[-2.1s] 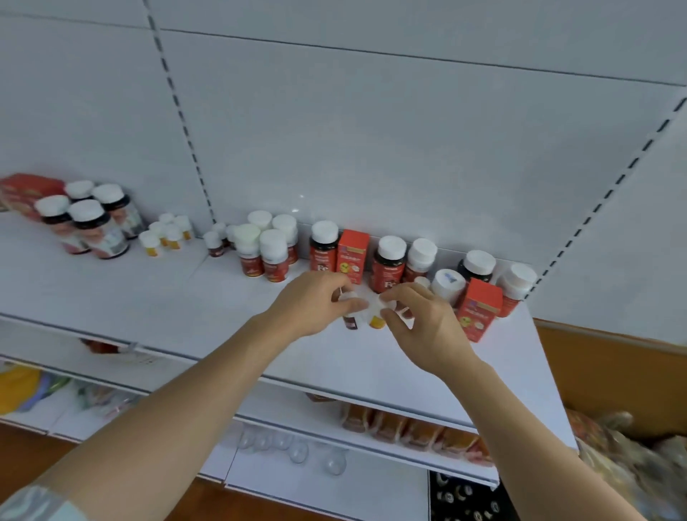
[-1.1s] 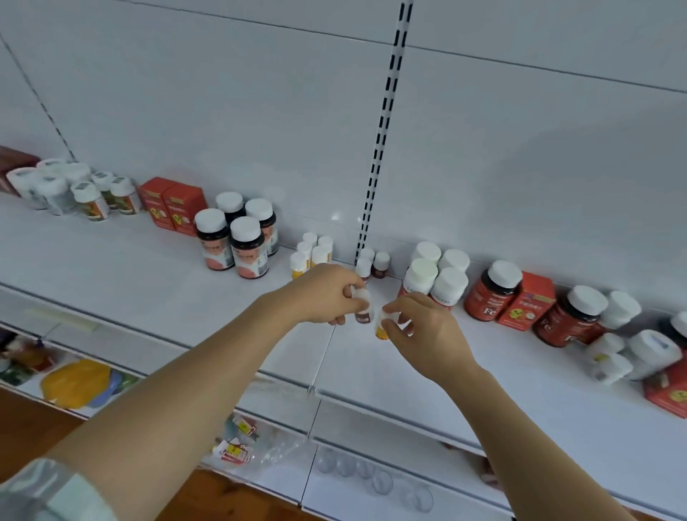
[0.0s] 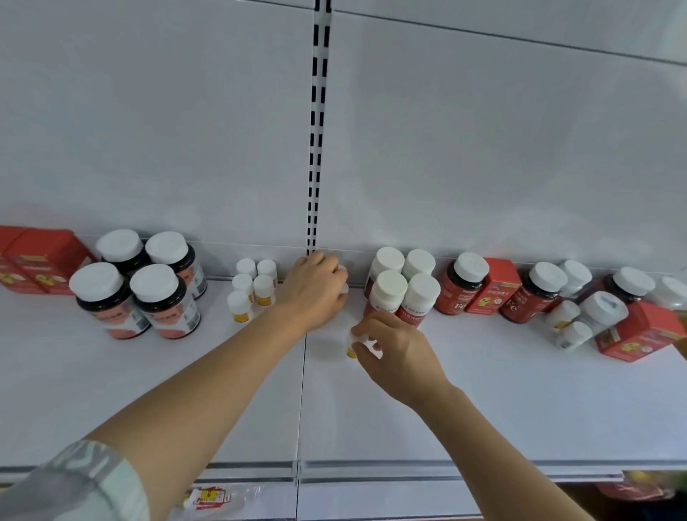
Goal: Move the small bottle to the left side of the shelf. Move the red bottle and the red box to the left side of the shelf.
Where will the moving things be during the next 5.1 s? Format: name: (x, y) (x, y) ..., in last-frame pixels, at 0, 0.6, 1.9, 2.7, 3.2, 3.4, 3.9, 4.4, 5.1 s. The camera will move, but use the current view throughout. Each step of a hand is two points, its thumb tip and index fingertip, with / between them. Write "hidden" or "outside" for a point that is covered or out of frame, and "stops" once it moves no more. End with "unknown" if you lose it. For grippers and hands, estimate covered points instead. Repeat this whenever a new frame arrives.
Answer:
small white bottle with yellow label: (355, 346) (336, 328) (258, 308) stops
red Fe bottle with white cap: (462, 284) (462, 284) (462, 284) (462, 284) (462, 284) (462, 284) (470, 283) (484, 293) (427, 345)
red box with yellow cartoon: (494, 286) (494, 286) (494, 286) (494, 286) (494, 286) (494, 286) (494, 287) (525, 291) (483, 336)
left hand: (343, 290)/(337, 281) (316, 274)/(310, 266) (222, 270)/(224, 266) (441, 318)/(436, 296) (495, 313)/(486, 292) (489, 291)/(485, 262) (478, 275)/(470, 268) (510, 273)/(497, 259) (458, 314)/(429, 287)
right hand: (359, 342)/(355, 336) (339, 325)/(338, 316) (261, 311)/(263, 305) (471, 367)/(480, 350) (556, 363)/(562, 340) (534, 327)/(538, 302) (518, 291)/(509, 271) (542, 291)/(536, 267) (508, 324)/(496, 292)

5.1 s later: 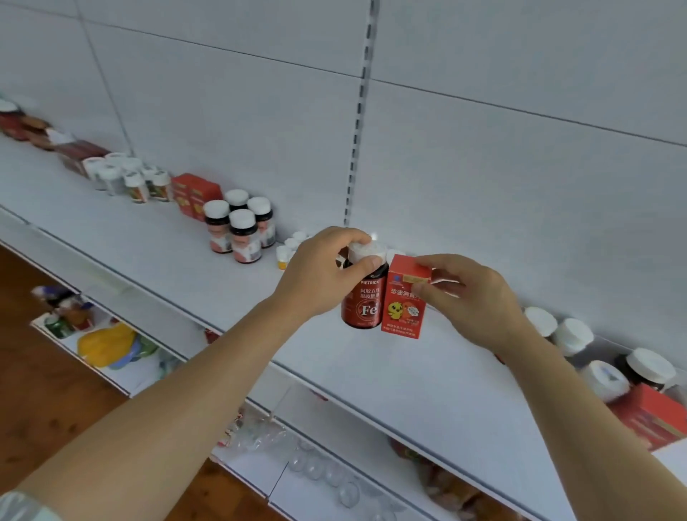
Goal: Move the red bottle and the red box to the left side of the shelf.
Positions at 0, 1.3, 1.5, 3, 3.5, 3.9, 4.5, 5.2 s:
red Fe bottle with white cap: (364, 288) (104, 186) (115, 180) (121, 169) (63, 163) outside outside outside
red box with yellow cartoon: (406, 297) (153, 197) (158, 198) (171, 199) stops
left hand: (375, 256)/(369, 239) (97, 162)/(96, 150) (107, 159)/(106, 150) (117, 152)/(121, 141) (58, 142)/(70, 127) outside outside outside
right hand: (418, 285)/(419, 262) (147, 188)/(155, 173) (155, 193)/(162, 180) (126, 165)/(131, 146) (52, 146)/(57, 135) outside outside outside

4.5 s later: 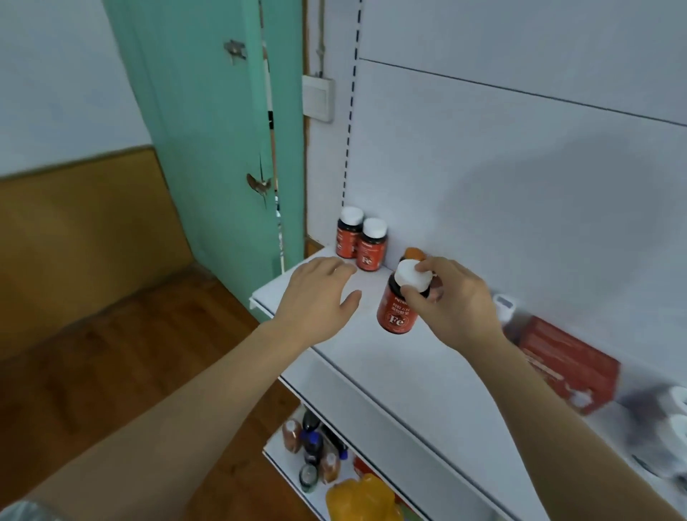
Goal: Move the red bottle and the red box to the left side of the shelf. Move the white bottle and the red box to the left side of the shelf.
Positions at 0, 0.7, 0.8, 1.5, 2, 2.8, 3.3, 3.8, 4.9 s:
red Fe bottle with white cap: (404, 298) (324, 242) (325, 243) (327, 242) (334, 240) (334, 240) hidden hidden hidden
left hand: (357, 290)/(352, 266) (296, 239)/(301, 226) (297, 237)/(302, 225) (300, 232)/(308, 223) (319, 230)/(327, 215) outside/(682, 502) unknown
right hand: (408, 289)/(420, 272) (325, 235)/(336, 224) (327, 236)/(338, 226) (328, 237)/(338, 230) (342, 258)/(363, 246) outside unknown

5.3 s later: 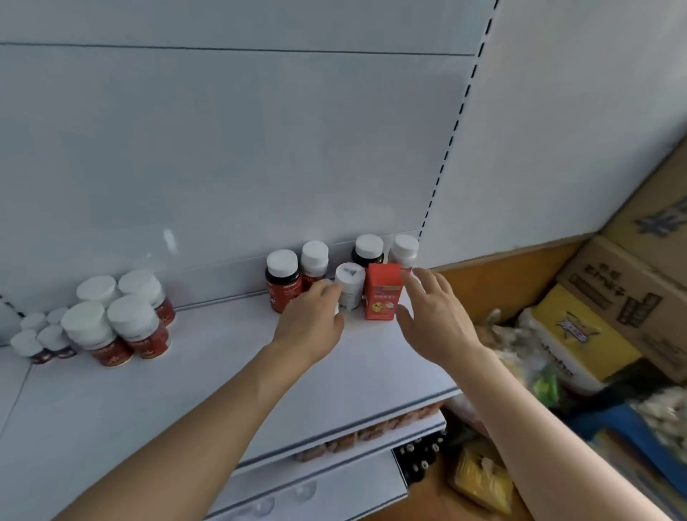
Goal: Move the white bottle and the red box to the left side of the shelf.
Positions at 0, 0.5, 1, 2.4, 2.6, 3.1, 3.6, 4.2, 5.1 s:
small white bottle with yellow label: (331, 312) (335, 312) (330, 310) (125, 412) (45, 448) outside outside outside outside
red box with yellow cartoon: (382, 291) (381, 290) (384, 299) (168, 387) (91, 425) outside outside outside outside
left hand: (338, 311)/(339, 290) (327, 310)/(331, 305) (330, 305)/(331, 294) (114, 403)/(121, 379) (20, 445)/(29, 414) outside outside outside outside
right hand: (398, 305)/(402, 270) (394, 291)/(388, 274) (392, 298)/(389, 276) (162, 364)/(151, 342) (83, 400)/(71, 376) outside outside outside outside

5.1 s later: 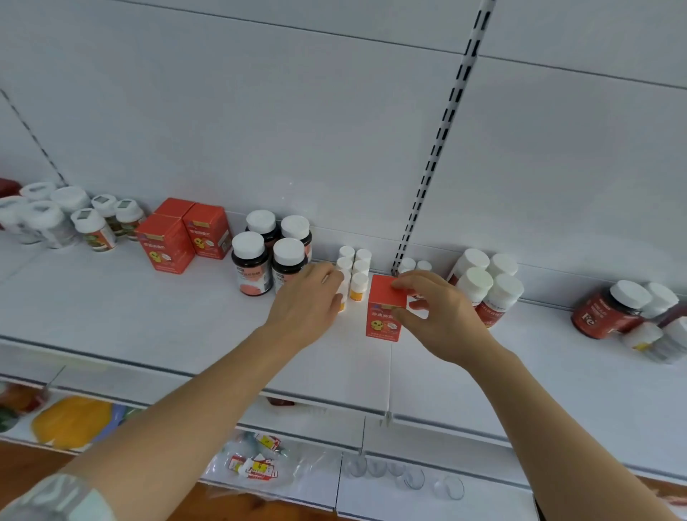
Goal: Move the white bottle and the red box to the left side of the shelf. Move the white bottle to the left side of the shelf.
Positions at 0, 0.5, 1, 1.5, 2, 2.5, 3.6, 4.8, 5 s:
red box with yellow cartoon: (385, 308) (273, 298) (180, 267) (194, 255) (197, 250) hidden hidden hidden hidden
small white bottle with yellow label: (642, 336) (642, 336) (642, 336) (642, 336) (642, 336) (642, 336) (642, 336) (659, 337) (661, 337)
left hand: (337, 294)/(335, 281) (214, 284)/(210, 266) (104, 272)/(105, 255) (131, 238)/(132, 226) (129, 228)/(132, 218) (167, 233)/(175, 222) (645, 380)/(641, 352) (653, 340)/(649, 331) (662, 342)/(656, 332)
right hand: (395, 310)/(392, 283) (274, 299)/(271, 273) (174, 266)/(174, 237) (194, 258)/(193, 234) (193, 256)/(194, 232) (208, 262)/(221, 240) (682, 437)/outside outside/(682, 325) outside

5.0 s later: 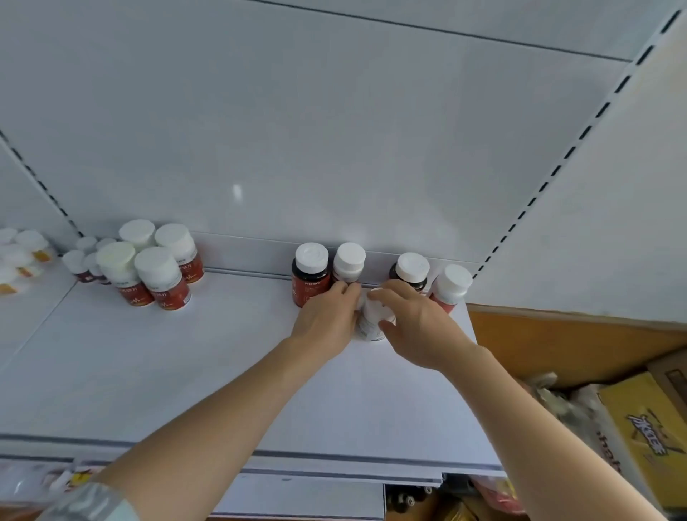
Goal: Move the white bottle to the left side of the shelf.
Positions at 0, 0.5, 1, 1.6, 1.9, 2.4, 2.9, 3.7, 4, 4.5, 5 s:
small white bottle with yellow label: (360, 302) (285, 325) (62, 362) outside outside (0, 291) (9, 289) (9, 289) (9, 289) hidden hidden
white bottle with blue sticker on cap: (375, 316) (312, 321) (51, 368) outside outside outside outside outside outside outside outside
left hand: (355, 306)/(354, 296) (285, 316)/(293, 301) (58, 356)/(73, 331) outside outside outside outside outside outside outside outside
right hand: (384, 320)/(371, 293) (315, 316)/(310, 288) (81, 355)/(72, 322) outside outside outside outside outside outside outside outside

